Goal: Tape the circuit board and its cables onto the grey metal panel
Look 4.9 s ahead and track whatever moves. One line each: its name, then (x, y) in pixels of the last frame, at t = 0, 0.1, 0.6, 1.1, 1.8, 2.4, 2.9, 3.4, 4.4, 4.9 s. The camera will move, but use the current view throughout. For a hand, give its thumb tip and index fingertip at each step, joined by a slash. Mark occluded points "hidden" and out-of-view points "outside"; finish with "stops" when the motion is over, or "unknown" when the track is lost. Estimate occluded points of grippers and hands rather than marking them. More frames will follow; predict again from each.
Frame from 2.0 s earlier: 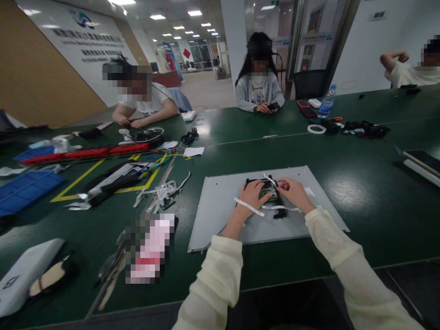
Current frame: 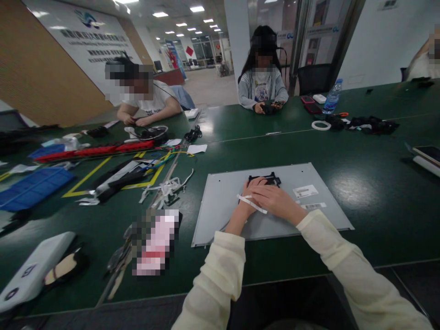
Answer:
grey metal panel: (267, 204) (267, 204) (267, 204) (267, 204) (267, 204) (267, 204) (267, 204) (267, 204) (274, 197) (273, 197)
white tape strip: (252, 204) (252, 204) (252, 203) (252, 203) (252, 204) (246, 200) (246, 201) (235, 197) (209, 192) (220, 195)
white tape strip: hidden hidden (256, 196) (257, 197) (256, 196) (256, 197) (256, 196) (241, 190) (211, 187) (224, 187)
white tape strip: (283, 203) (283, 203) (283, 203) (277, 202) (257, 183) (237, 205) (238, 208) (229, 210) (205, 209) (215, 210)
left hand: (266, 193)/(268, 182) (266, 193)/(269, 182) (273, 191)/(269, 182) (273, 191)/(268, 182) (269, 193)/(270, 185) (273, 191)/(268, 181) (272, 191)/(268, 181) (258, 182)/(252, 170) (222, 178)/(215, 174) unknown
right hand: (258, 200)/(248, 197) (256, 204)/(247, 200) (282, 186)/(283, 190) (284, 204)/(288, 205) (260, 193)/(256, 190) (246, 215)/(238, 213) (250, 215)/(241, 207) (279, 183)/(277, 168) (274, 189)/(275, 176) (270, 194)/(271, 180)

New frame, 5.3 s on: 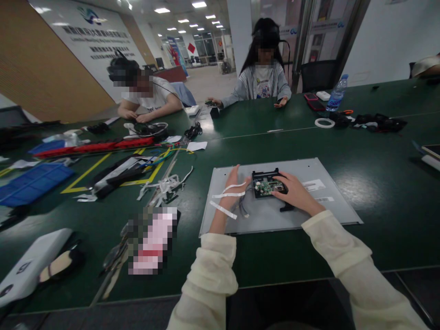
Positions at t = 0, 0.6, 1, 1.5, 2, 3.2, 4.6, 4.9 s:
grey metal panel: (274, 196) (274, 196) (274, 196) (274, 196) (274, 196) (325, 180) (311, 190) (291, 206)
circuit board in black bracket with cables: (269, 185) (269, 184) (269, 185) (269, 185) (257, 177) (248, 175) (259, 178) (258, 179)
white tape strip: (230, 195) (240, 200) (241, 201) (240, 199) (230, 196) (222, 196) (225, 200) (219, 201)
white tape strip: (234, 186) (245, 193) (247, 193) (246, 192) (234, 188) (226, 188) (230, 191) (225, 191)
white tape strip: (223, 210) (229, 212) (231, 212) (230, 209) (220, 208) (215, 211) (215, 215) (209, 217)
left hand: (248, 178)/(239, 165) (266, 198)/(259, 173) (265, 200)/(261, 176) (266, 200)/(261, 173) (257, 192)/(249, 168) (249, 188)/(239, 165) (257, 193)/(248, 166) (256, 195)/(248, 167)
right hand: (273, 193)/(274, 178) (273, 192)/(277, 170) (278, 184)/(279, 170) (287, 172)/(283, 167) (281, 189)/(278, 175) (302, 188)/(306, 174) (298, 218)/(295, 194) (302, 241)/(288, 217)

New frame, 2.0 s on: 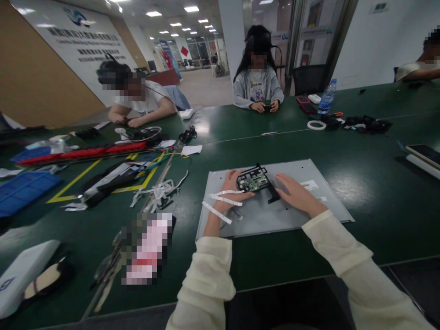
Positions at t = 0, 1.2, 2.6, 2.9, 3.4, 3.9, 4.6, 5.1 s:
grey metal panel: (268, 198) (319, 181) (304, 191) (285, 206) (272, 208) (269, 210) stops
circuit board in black bracket with cables: (253, 181) (244, 178) (254, 180) (253, 181) (267, 194) stops
white tape strip: (226, 200) (218, 200) (221, 204) (215, 206) (237, 213) (239, 214) (238, 213) (240, 217)
white tape strip: (230, 192) (223, 192) (226, 195) (222, 195) (241, 204) (243, 205) (242, 206) (245, 210)
white tape strip: (217, 213) (211, 215) (212, 219) (206, 222) (226, 225) (228, 225) (227, 226) (228, 230)
left hand: (253, 195)/(244, 171) (245, 191)/(235, 169) (253, 196)/(243, 169) (252, 198)/(243, 171) (266, 210)/(259, 181) stops
right hand: (277, 191)/(274, 177) (297, 189)/(301, 176) (294, 219)/(290, 196) (298, 241)/(284, 219) (317, 202)/(316, 190) (312, 204)/(310, 189) (310, 203)/(309, 188) (309, 205)/(303, 195)

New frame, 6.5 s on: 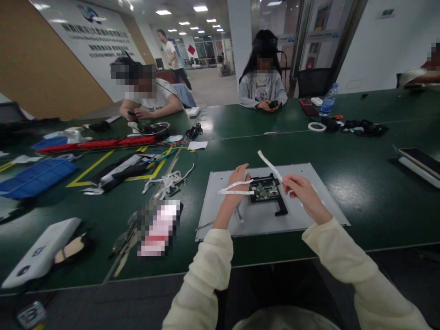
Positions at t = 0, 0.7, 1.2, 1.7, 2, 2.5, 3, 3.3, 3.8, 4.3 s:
white tape strip: (236, 192) (256, 196) (257, 197) (257, 195) (257, 195) (257, 207) (249, 228) (270, 246) (275, 251) (273, 249)
white tape strip: (239, 183) (256, 189) (257, 189) (258, 188) (258, 188) (258, 198) (279, 196) (282, 202) stops
white tape strip: (270, 166) (272, 178) stops
left hand: (249, 174)/(249, 165) (263, 182)/(264, 171) (263, 183)/(268, 176) (263, 184)/(269, 176) (263, 183)/(266, 171) (267, 187)/(271, 172) (258, 200)/(260, 187) (275, 215)/(276, 200) (283, 220)/(279, 204) (282, 222)/(276, 202)
right hand: (282, 183)/(280, 188) (281, 181)/(280, 187) (280, 184)/(282, 191) (281, 188)/(286, 190) (285, 188)/(287, 191) (276, 192)/(274, 192) (290, 196)/(290, 195) (289, 198)/(288, 198) (286, 201)/(288, 199) (294, 204)/(291, 197)

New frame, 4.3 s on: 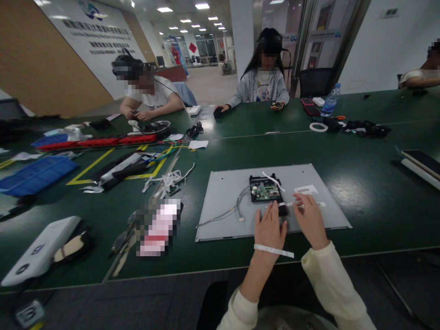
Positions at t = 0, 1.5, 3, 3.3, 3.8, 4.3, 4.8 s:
white tape strip: (274, 250) (282, 231) (240, 191) stops
left hand: (283, 223)/(277, 203) (246, 223)/(248, 206) (201, 231)/(204, 226) (197, 234)/(199, 233) (238, 214)/(243, 200) (237, 205)/(242, 194) (240, 199)/(243, 189)
right hand: (296, 205)/(292, 198) (303, 250)/(296, 243) (248, 199)/(246, 200) (248, 199)/(247, 201) (247, 202)/(246, 203) (246, 203)/(244, 204) (238, 225)/(239, 204)

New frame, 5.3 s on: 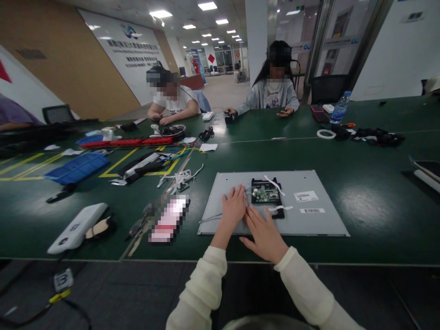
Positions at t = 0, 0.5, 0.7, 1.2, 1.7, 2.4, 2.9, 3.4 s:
grey metal panel: (269, 202) (269, 202) (269, 202) (271, 204) (280, 197) (322, 187) (347, 188) (360, 186)
circuit board in black bracket with cables: (266, 192) (266, 192) (266, 192) (266, 192) (273, 184) (311, 172) (337, 172) (352, 171)
white tape strip: (242, 193) (243, 196) (244, 197) (244, 197) (251, 185) (291, 164) (318, 163) (337, 162)
white tape strip: (274, 184) (274, 184) (274, 184) (274, 184) (282, 179) (324, 171) (351, 173) (369, 177)
left hand: (244, 197)/(246, 186) (245, 197)/(244, 185) (238, 195)/(236, 183) (231, 195)/(231, 185) (234, 196)/(233, 186) (236, 197)/(235, 188) stops
right hand: (241, 238)/(243, 213) (246, 235)/(244, 217) (248, 237)/(244, 222) (262, 236)/(259, 212) (264, 219)/(268, 199) (290, 187)/(305, 177) (309, 178)/(327, 175) (321, 171)/(344, 169)

